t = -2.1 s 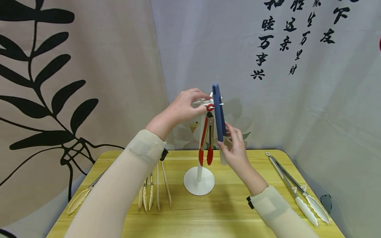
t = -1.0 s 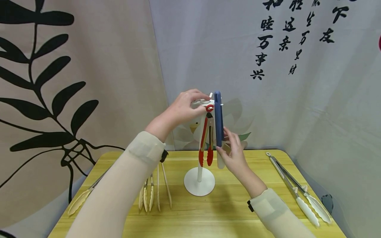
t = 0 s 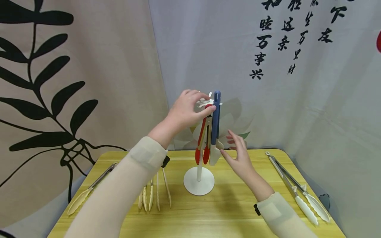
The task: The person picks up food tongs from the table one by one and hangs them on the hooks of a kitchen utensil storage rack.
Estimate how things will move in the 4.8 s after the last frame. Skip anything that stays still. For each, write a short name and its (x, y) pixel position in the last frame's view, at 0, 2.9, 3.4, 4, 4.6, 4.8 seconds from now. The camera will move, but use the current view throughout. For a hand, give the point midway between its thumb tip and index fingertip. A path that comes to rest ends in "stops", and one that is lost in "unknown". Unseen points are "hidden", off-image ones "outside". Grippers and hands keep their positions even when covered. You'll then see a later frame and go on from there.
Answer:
steel tongs with white tips: (295, 186) hidden (293, 184) (290, 180) (286, 173) (284, 169)

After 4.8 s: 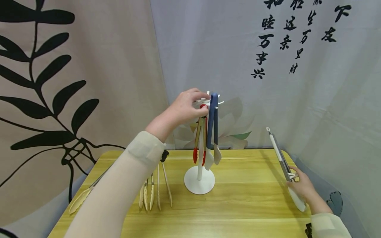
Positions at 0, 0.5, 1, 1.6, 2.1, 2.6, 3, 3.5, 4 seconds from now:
steel tongs with white tips: (285, 169) (278, 158) (267, 150) (256, 145) (250, 144) (247, 142) (241, 142) (239, 140) (234, 140)
left hand: (206, 104) (204, 103) (202, 104) (201, 102) (202, 103) (202, 103) (198, 101) stops
right hand: (285, 172) (277, 165) (266, 159) (254, 157) (249, 156) (245, 155) (242, 157) (240, 158) (236, 158)

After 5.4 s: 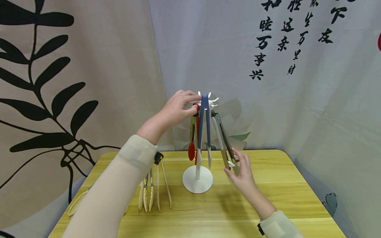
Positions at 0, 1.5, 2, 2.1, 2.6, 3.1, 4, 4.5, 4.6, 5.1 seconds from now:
steel tongs with white tips: (224, 142) (218, 143) (208, 138) stops
right hand: (225, 159) (216, 159) (217, 159) (217, 158) (224, 134) (212, 102) (192, 100) (189, 102) stops

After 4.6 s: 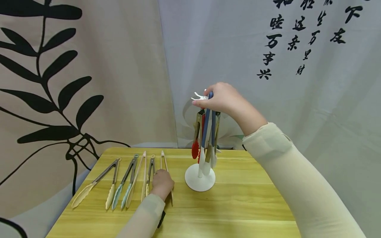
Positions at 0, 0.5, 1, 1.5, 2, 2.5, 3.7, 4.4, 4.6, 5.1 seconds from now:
cream plastic tongs: (167, 177) (168, 178) (169, 176) (169, 168) (170, 161) (170, 158) (180, 148) (187, 140) (190, 139) (198, 137)
white utensil rack: (202, 143) (202, 144) (203, 144) (204, 145) (205, 146) (206, 147) (210, 147) stops
left hand: (163, 177) (167, 181) (167, 178) (169, 168) (168, 160) (168, 158) (177, 151) (184, 146) (186, 147) (193, 148)
right hand: (195, 100) (196, 102) (197, 103) (199, 104) (200, 105) (204, 106) (211, 108) stops

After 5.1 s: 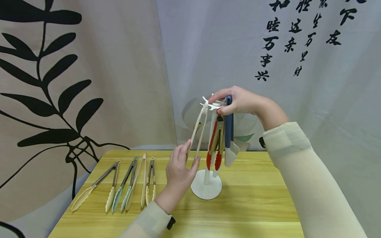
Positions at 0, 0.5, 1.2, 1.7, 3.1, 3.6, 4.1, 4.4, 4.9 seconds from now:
cream plastic tongs: (196, 138) (197, 137) (196, 135) (196, 136) (206, 137) (204, 140) stops
left hand: (191, 149) (191, 149) (187, 148) (187, 147) (200, 152) (186, 155) (176, 157) (169, 159) (161, 169)

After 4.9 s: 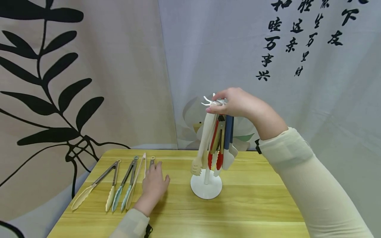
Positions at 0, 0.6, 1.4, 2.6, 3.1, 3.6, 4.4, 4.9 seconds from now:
small steel tongs with cream tips: (151, 178) (151, 179) (152, 178) (157, 177) (162, 174) (165, 165) (167, 158) (169, 152)
left hand: (162, 168) (156, 178) (153, 177) (154, 178) (158, 175) (161, 167) (164, 161) (166, 158)

